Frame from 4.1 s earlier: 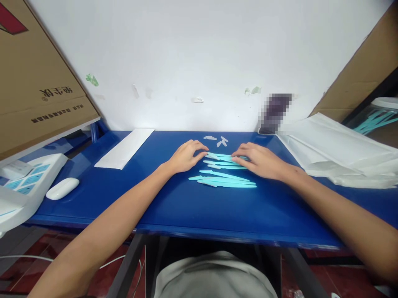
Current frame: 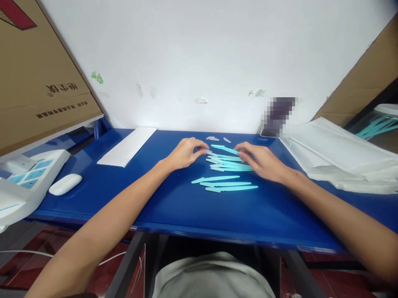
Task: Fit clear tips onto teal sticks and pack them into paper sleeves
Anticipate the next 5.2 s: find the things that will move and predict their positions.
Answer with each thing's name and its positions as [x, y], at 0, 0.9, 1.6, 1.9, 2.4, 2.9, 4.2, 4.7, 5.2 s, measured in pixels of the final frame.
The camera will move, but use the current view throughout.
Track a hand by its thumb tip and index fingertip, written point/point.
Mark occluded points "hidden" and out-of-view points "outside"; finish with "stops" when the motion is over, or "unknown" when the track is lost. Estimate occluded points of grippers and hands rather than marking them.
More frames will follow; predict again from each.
teal stick: [229, 150] [231, 150] [230, 156] [227, 158] [229, 156] [229, 156] hidden hidden hidden
teal stick: [216, 178] [216, 178] [216, 178] [216, 178] [217, 178] [216, 178] [225, 149] [209, 132] [246, 141]
clear plastic tip: [210, 137] [210, 137] [210, 137] [210, 137] [205, 142] [201, 146] [204, 146] [194, 138] hidden
left hand: [208, 152]/[210, 151] [212, 150]/[211, 151] [214, 152]/[214, 153] [211, 157]/[211, 156] [211, 139]/[214, 137] [197, 146]/[198, 147] [205, 149]/[206, 147] [194, 137]/[196, 138] [218, 162]/[221, 157]
right hand: [240, 154]/[236, 154] [243, 150]/[235, 151] [239, 153]/[231, 156] [238, 161]/[238, 164] [234, 177]/[232, 179] [231, 177]/[234, 181] [240, 151]/[235, 152] [233, 167]/[236, 167] [261, 130]/[262, 133]

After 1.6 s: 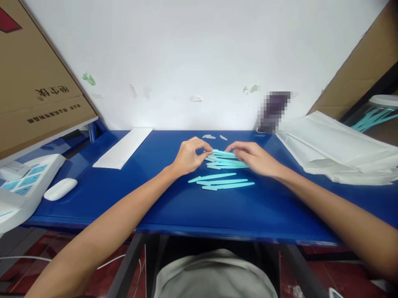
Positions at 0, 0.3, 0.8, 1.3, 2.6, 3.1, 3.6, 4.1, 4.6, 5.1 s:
teal stick: [213, 176] [213, 176] [214, 176] [213, 176] [221, 147] [204, 131] [242, 138] hidden hidden hidden
clear plastic tip: [206, 137] [206, 137] [201, 141] [198, 145] [200, 145] [189, 137] hidden hidden hidden hidden
clear plastic tip: [211, 137] [211, 137] [211, 137] [211, 137] [211, 137] [211, 137] [211, 137] [201, 137] [193, 136] [194, 138]
left hand: [210, 151]/[210, 152] [208, 155]/[208, 154] [207, 138]/[211, 135] [194, 144]/[195, 145] [201, 148]/[202, 145] [189, 136]/[192, 137] [214, 160]/[218, 155] [206, 139]/[208, 141] [194, 140]/[196, 135] [198, 139]/[196, 136]
right hand: [235, 150]/[227, 154] [235, 159]/[234, 161] [231, 174]/[229, 177] [227, 175]/[231, 178] [236, 148]/[231, 149] [230, 165]/[233, 165] [256, 126]/[257, 129] [213, 150]/[214, 152] [234, 181]/[233, 180] [239, 182]/[244, 183]

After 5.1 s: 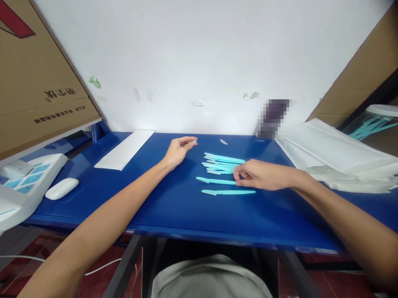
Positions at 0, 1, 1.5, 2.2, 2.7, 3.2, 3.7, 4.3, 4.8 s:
teal stick: [221, 181] [217, 155] [226, 158] hidden hidden hidden hidden hidden hidden
teal stick: [228, 192] [228, 192] [228, 192] [228, 192] [228, 192] [227, 181] [229, 150] [225, 157] hidden
clear plastic tip: [224, 142] [224, 142] [224, 142] [212, 138] [207, 141] [200, 145] [204, 149] [208, 152] hidden
left hand: [198, 143]/[197, 140] [199, 140]/[195, 143] [202, 145]/[201, 152] [203, 145]/[204, 142] [199, 140]/[203, 140] [200, 149]/[201, 149] [202, 149]/[192, 160] [208, 154]/[203, 161] [203, 152]/[205, 144]
right hand: [238, 186]/[243, 188] [236, 163]/[241, 167] [241, 164]/[246, 166] [215, 139]/[214, 142] [225, 183]/[229, 185] [240, 182]/[246, 185] [242, 156]/[241, 157] [237, 159]/[235, 161] [225, 176]/[221, 145]

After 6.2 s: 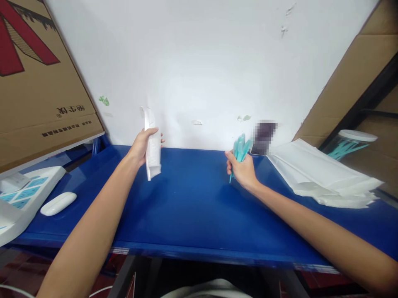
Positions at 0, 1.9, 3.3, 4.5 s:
white paper sleeve: [152, 144] [261, 147] hidden hidden
white paper sleeve: hidden hidden [317, 160] [216, 186]
left hand: [158, 130]/[159, 129] [219, 158]/[252, 163] [179, 158]/[180, 161] [170, 149]/[171, 151]
right hand: [225, 152]/[229, 160] [245, 113]/[243, 112] [333, 147]/[319, 140] [214, 170]/[226, 175]

